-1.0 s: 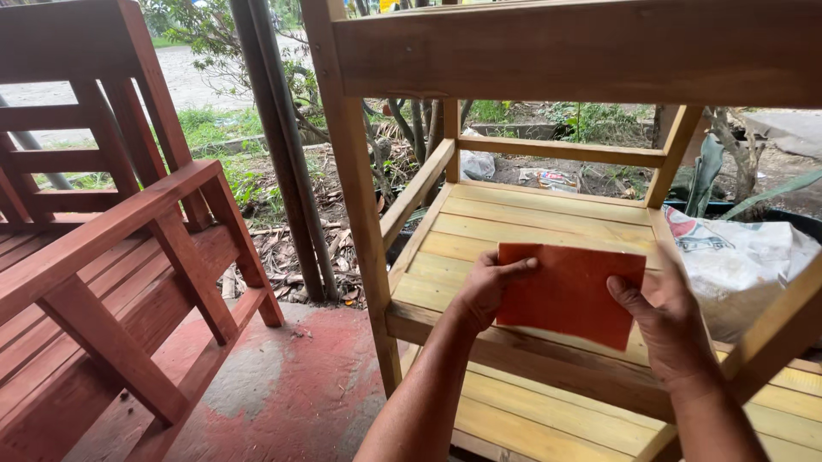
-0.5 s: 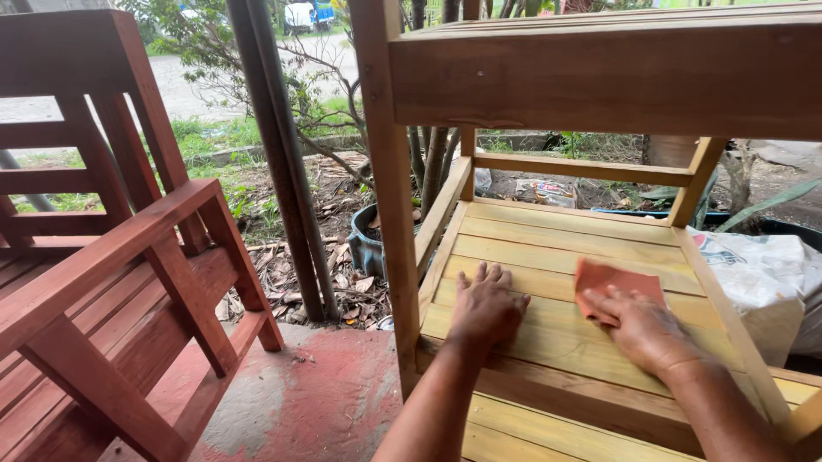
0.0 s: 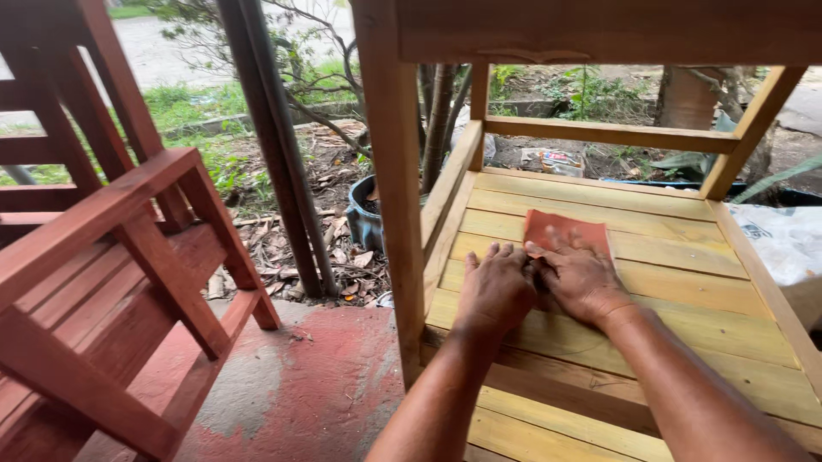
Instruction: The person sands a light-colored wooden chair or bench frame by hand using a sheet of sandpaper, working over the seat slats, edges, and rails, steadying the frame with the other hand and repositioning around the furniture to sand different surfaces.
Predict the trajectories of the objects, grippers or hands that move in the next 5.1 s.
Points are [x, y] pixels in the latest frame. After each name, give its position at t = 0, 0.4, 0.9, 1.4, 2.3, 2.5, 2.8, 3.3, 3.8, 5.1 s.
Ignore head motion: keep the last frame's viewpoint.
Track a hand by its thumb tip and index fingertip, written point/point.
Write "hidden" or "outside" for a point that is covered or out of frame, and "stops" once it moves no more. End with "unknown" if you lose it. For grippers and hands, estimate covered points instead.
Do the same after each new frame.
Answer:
orange-red sandpaper sheet: [566, 241] [692, 238] [676, 224] [590, 217] [653, 193] [513, 184] [649, 205] hidden hidden hidden
left hand: [537, 258]/[525, 246] [538, 238]/[519, 225] [536, 252]/[514, 228] [538, 264]/[515, 232] [535, 273]/[513, 242] [539, 273]/[518, 244] [548, 286]/[533, 255] [548, 263]/[533, 249] [548, 262]/[535, 250] [541, 255]/[536, 259]
right hand: [521, 256]/[515, 232] [615, 225]/[666, 203] [616, 219]/[637, 204] [558, 231]/[552, 215] [586, 186]/[599, 185] [492, 187]/[487, 171] [576, 169]/[598, 160] [584, 160]/[601, 151] unknown

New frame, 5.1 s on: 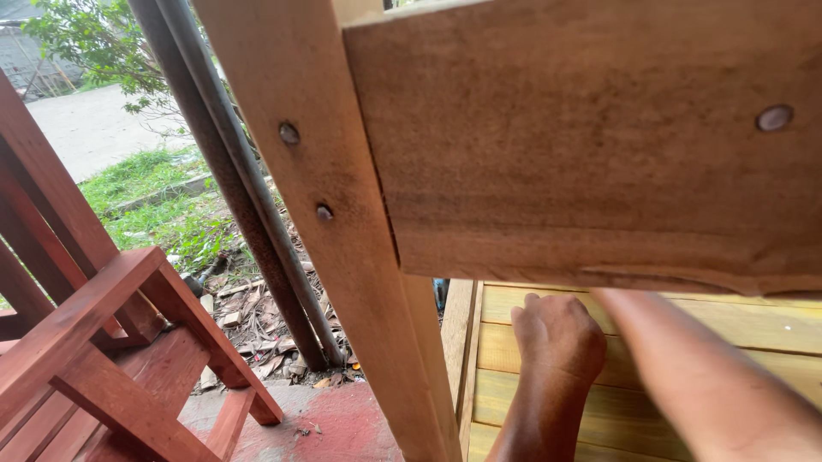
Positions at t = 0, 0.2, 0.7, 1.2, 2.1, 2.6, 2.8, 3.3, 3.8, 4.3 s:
orange-red sandpaper sheet: hidden hidden hidden hidden hidden [729, 268] [594, 260] [658, 260] [793, 266] outside
left hand: [582, 332]/[576, 335] [583, 332]/[576, 334] [580, 330]/[575, 330] [569, 311]/[566, 319] [567, 302]/[568, 315] [560, 292]/[565, 306] [558, 278]/[560, 295] [574, 281]/[570, 299] [581, 288]/[569, 298] [613, 307]/[576, 283]

